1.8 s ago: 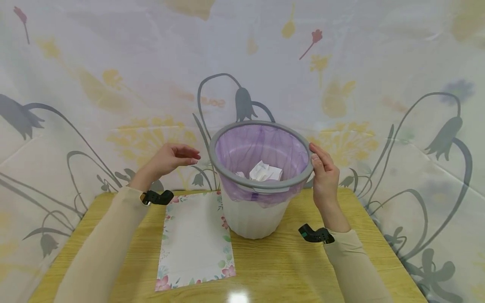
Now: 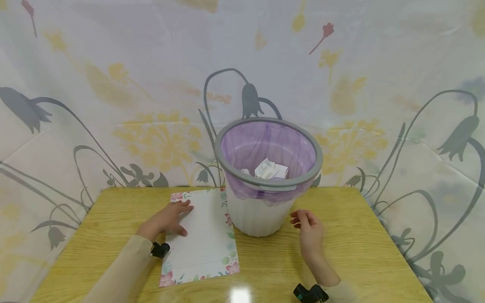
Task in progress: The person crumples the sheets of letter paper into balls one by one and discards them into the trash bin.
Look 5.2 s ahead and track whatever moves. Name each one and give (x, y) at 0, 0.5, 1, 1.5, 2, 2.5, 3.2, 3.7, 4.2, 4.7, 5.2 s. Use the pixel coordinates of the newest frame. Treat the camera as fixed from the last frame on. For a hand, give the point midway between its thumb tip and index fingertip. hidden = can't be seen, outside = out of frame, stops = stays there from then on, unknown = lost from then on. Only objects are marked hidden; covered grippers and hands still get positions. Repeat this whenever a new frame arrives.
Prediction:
floral-bordered letter paper: (199, 236) (199, 236) (200, 237) (195, 237) (192, 239) (190, 247) (191, 243) (195, 240) (198, 238) (193, 236) (191, 242)
right hand: (297, 211) (249, 248) (236, 257) (228, 252) (221, 242) (216, 233) (207, 224) (207, 221) (210, 221) (213, 219) (214, 221)

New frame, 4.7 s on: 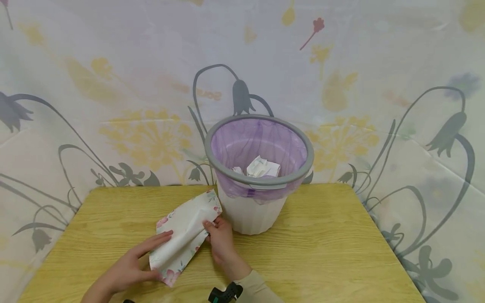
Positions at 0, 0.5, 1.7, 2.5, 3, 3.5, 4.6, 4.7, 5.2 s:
floral-bordered letter paper: (184, 236) (182, 242) (184, 244) (183, 243) (180, 245) (178, 238) (187, 230) (187, 230) (191, 232)
left hand: (171, 252) (165, 249) (181, 238) (184, 232) (181, 233) (181, 224) (188, 221) (186, 223) (187, 233)
right hand: (205, 218) (206, 221) (199, 227) (205, 216) (197, 224) (194, 230) (204, 223) stops

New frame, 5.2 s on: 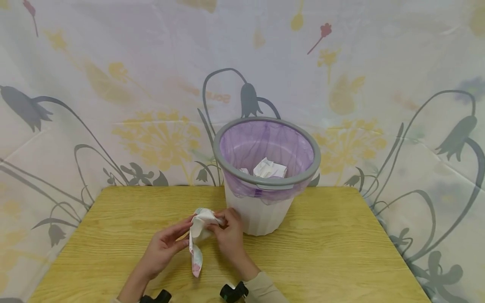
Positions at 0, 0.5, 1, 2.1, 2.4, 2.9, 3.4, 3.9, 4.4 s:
floral-bordered letter paper: (199, 231) (203, 236) (201, 234) (201, 238) (201, 240) (203, 242) (204, 235) (204, 233) (203, 228)
right hand: (212, 221) (211, 225) (209, 225) (205, 230) (203, 233) (206, 232) (212, 221) stops

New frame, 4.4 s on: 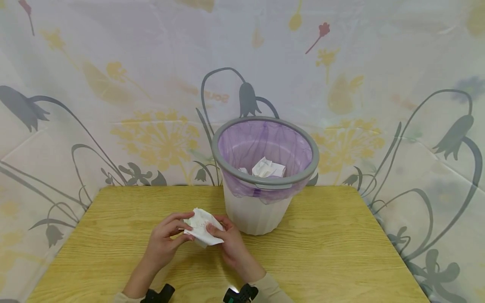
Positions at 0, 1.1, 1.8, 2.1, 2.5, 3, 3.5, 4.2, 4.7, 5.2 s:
left hand: (196, 233) (192, 222) (198, 221) (204, 222) (213, 237) (207, 236) (206, 236) (204, 233) stops
right hand: (210, 222) (209, 225) (205, 230) (209, 231) (211, 223) (208, 223) (210, 222) (209, 225) stops

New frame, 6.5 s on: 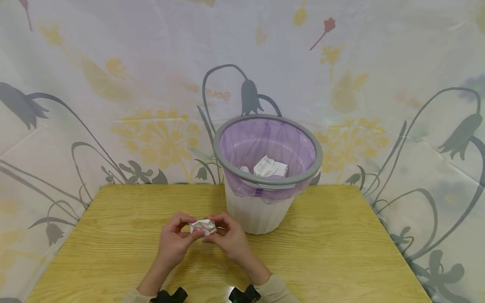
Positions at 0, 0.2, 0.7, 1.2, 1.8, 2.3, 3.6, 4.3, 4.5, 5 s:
floral-bordered letter paper: (203, 227) (204, 228) (205, 230) (206, 231) (207, 228) (207, 228) (203, 232) (200, 230) (200, 230) (191, 215)
left hand: (203, 226) (204, 228) (205, 228) (205, 233) (207, 232) (210, 231) (204, 236) (201, 234) (201, 233) (191, 219)
right hand: (208, 229) (209, 230) (212, 230) (213, 226) (212, 231) (213, 229) (236, 232) (300, 211) (314, 198) (330, 167)

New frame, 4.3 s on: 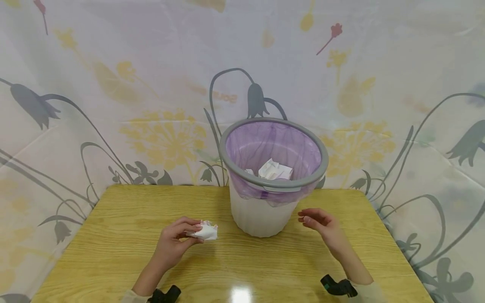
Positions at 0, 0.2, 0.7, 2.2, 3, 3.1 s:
floral-bordered letter paper: (205, 231) (205, 231) (196, 216) (199, 156) (223, 135) (229, 135)
left hand: (206, 235) (205, 235) (196, 220) (200, 161) (222, 138) (226, 138)
right hand: (305, 215) (318, 202) (335, 170) (324, 155) stops

